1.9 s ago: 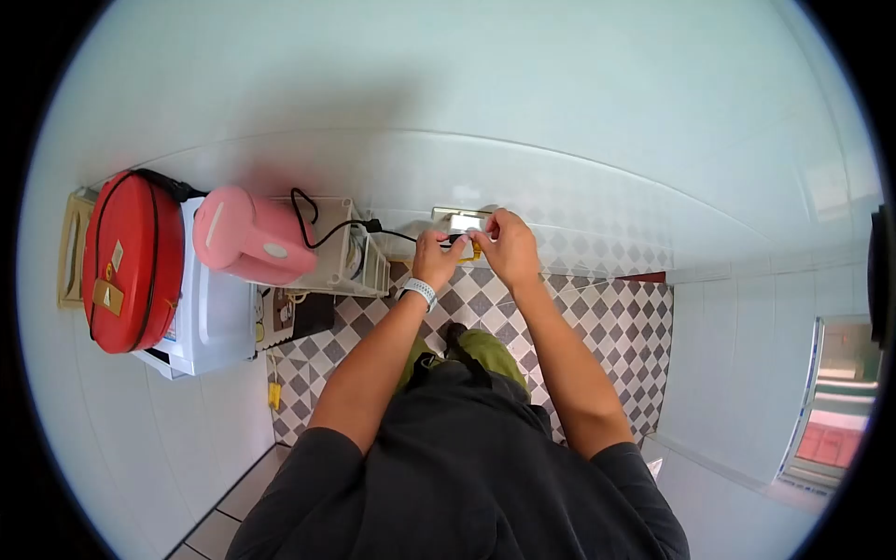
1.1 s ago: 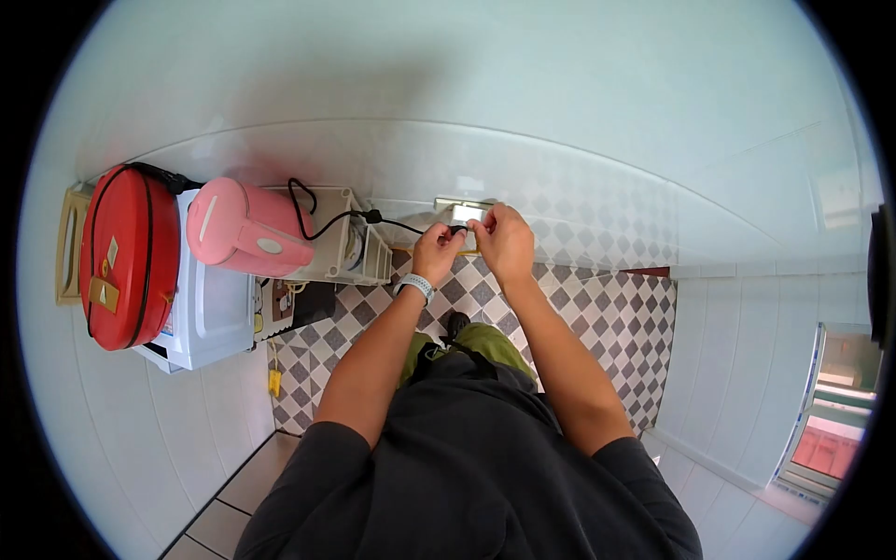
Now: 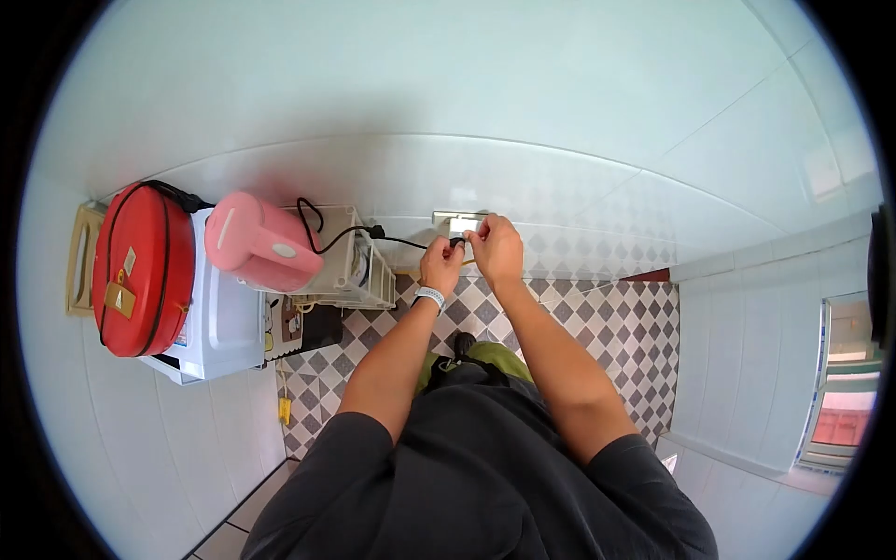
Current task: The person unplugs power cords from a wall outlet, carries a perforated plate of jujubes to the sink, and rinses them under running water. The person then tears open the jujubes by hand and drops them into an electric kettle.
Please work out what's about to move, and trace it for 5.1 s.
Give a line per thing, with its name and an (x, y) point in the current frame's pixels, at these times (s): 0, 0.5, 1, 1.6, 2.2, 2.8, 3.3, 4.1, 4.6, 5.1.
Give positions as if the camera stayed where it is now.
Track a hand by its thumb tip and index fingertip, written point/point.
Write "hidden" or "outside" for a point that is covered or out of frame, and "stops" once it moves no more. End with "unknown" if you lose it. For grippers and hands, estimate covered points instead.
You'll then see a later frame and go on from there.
left hand: (462, 245)/(450, 253) (459, 247)/(443, 248) (469, 232)/(468, 220) (471, 231)/(473, 220) (471, 234)/(471, 223) (470, 238)/(491, 223) (466, 232)/(500, 240) stops
right hand: (468, 234)/(485, 236) (471, 262)/(478, 265) (459, 241)/(464, 248) stops

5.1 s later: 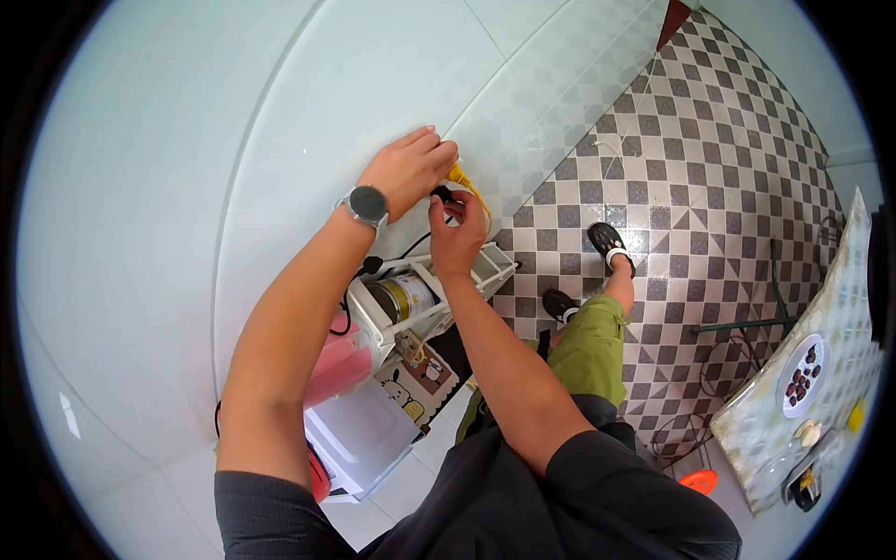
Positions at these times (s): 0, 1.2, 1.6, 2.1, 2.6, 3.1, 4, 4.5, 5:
black power plug with cord: (442, 193) (444, 194) (447, 202) (494, 235) hidden hidden hidden hidden hidden
white power plug with cord: (596, 144) (596, 144) (596, 144) (596, 144) (596, 144) (596, 144) (593, 159) (562, 203) (451, 213)
left hand: (420, 179)/(450, 157) (434, 172)/(451, 158) (429, 172)/(451, 155) (423, 180)/(455, 154) (504, 315)/(513, 276) (566, 289)/(568, 274) (548, 247)/(546, 238) (536, 282)/(536, 264) (469, 360)/(463, 341)
right hand: (434, 199)/(452, 196) (438, 203)/(455, 198) (440, 208)/(457, 205) (491, 240)/(498, 241) (583, 259)/(581, 255) (631, 180)/(628, 177) (598, 152)/(597, 149) (569, 204)/(570, 208) (464, 219)/(465, 227)

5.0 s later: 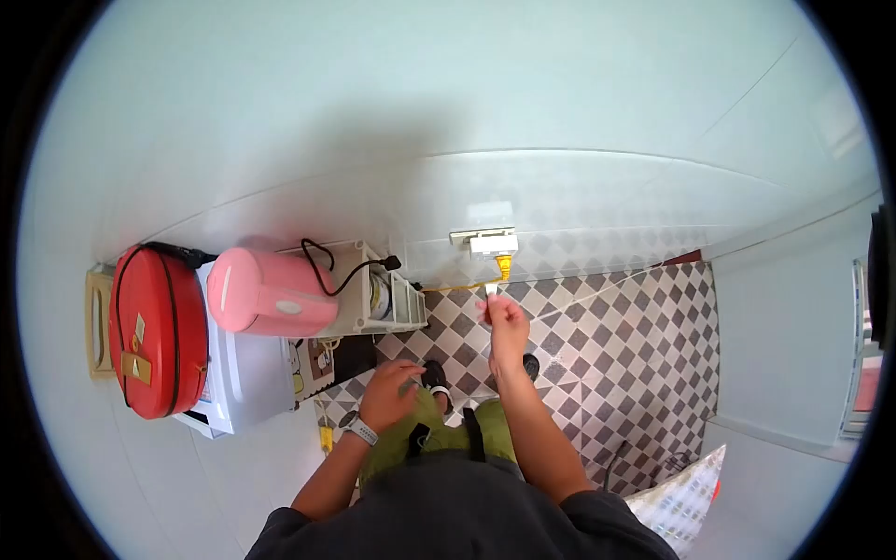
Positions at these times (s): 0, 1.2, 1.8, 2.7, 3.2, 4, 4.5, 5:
white power plug with cord: (491, 288) (481, 263) stops
left hand: (414, 387)/(421, 371) (392, 380)/(399, 363) (391, 383)/(396, 365) (426, 374)/(436, 358) (465, 380)/(477, 368) (654, 446)/(654, 452) (622, 476)/(617, 486) (582, 512)/(573, 521)
right hand: (492, 297)/(485, 301) (484, 267)/(478, 274) (483, 265)/(476, 270) (523, 255)/(528, 253) (565, 317)/(571, 314) (583, 557)/(587, 555) (477, 541)/(479, 542) (413, 536)/(415, 537)

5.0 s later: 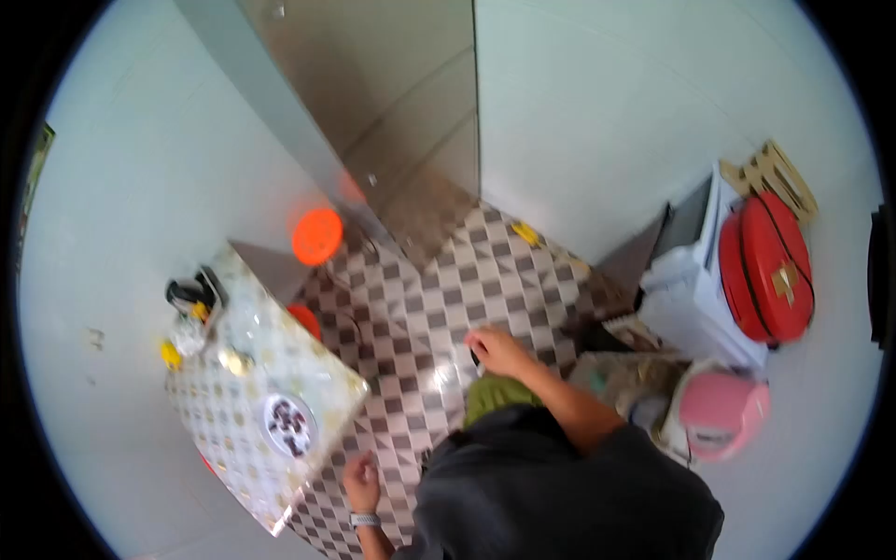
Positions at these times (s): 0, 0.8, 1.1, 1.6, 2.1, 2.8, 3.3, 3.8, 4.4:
left hand: (373, 475)/(369, 462) (377, 303)/(379, 292) (367, 298)/(368, 294) (381, 291)/(380, 293) (430, 327)/(427, 322) (423, 316)/(421, 316) (451, 341)/(450, 342) (492, 416)/(493, 415) (543, 472)/(537, 470)
right hand: (475, 345)/(470, 342) (498, 198)/(491, 190) (481, 132)/(476, 125) outside outside outside (413, 1)/outside (329, 193)/(330, 197) (299, 403)/(308, 403)

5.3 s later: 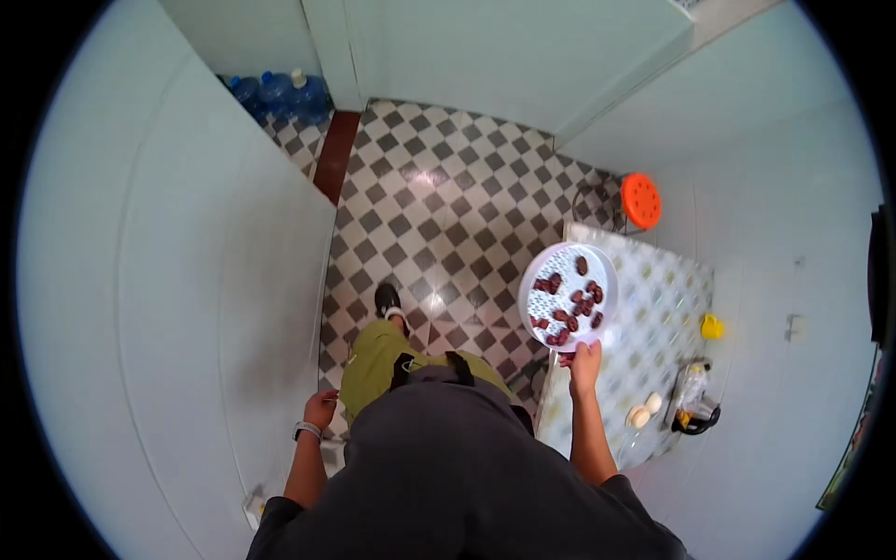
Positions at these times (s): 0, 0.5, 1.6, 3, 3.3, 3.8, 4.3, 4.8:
white perforated plate of jujubes: (568, 297) (401, 84) (204, 44) (99, 108) (86, 127) (72, 171) (51, 210) (42, 278)
left hand: (332, 402)/(336, 395) (310, 201)/(314, 190) (204, 40)/(201, 38) (119, 154)/(123, 145) (153, 134)/(159, 128) (188, 107)/(191, 105) (143, 123)/(145, 120) (88, 242)/(90, 241)
right hand: (580, 344)/(578, 335) (452, 87)/(445, 89) (230, 14)/(228, 18) (111, 83)/(112, 85) (96, 102)/(97, 104) (76, 145)/(77, 148) (52, 187)/(52, 190) (38, 258)/(39, 261)

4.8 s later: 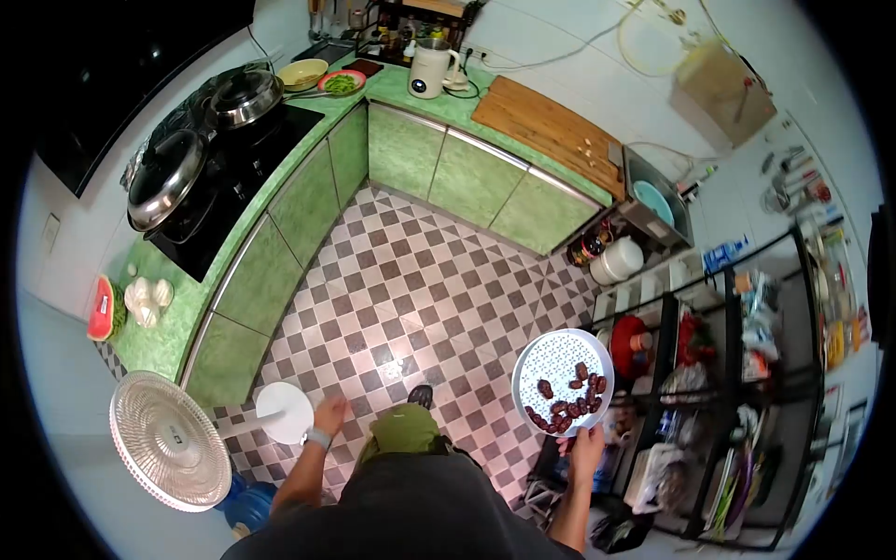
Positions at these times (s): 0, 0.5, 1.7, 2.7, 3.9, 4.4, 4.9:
white perforated plate of jujubes: (563, 382) (564, 210) (492, 114) (493, 95) (496, 101) stops
left hand: (343, 403)/(345, 405) (621, 133)/(629, 129) (434, 80)/(438, 81) (444, 56)/(448, 57) (471, 93)/(472, 95) (469, 106)/(463, 109) (468, 114)/(463, 113)
right hand: (582, 428)/(579, 422) (595, 233)/(591, 232) (517, 107)/(521, 109) (511, 78)/(508, 82) (544, 110)/(541, 109) (541, 121)/(539, 122) (565, 149)/(565, 149)

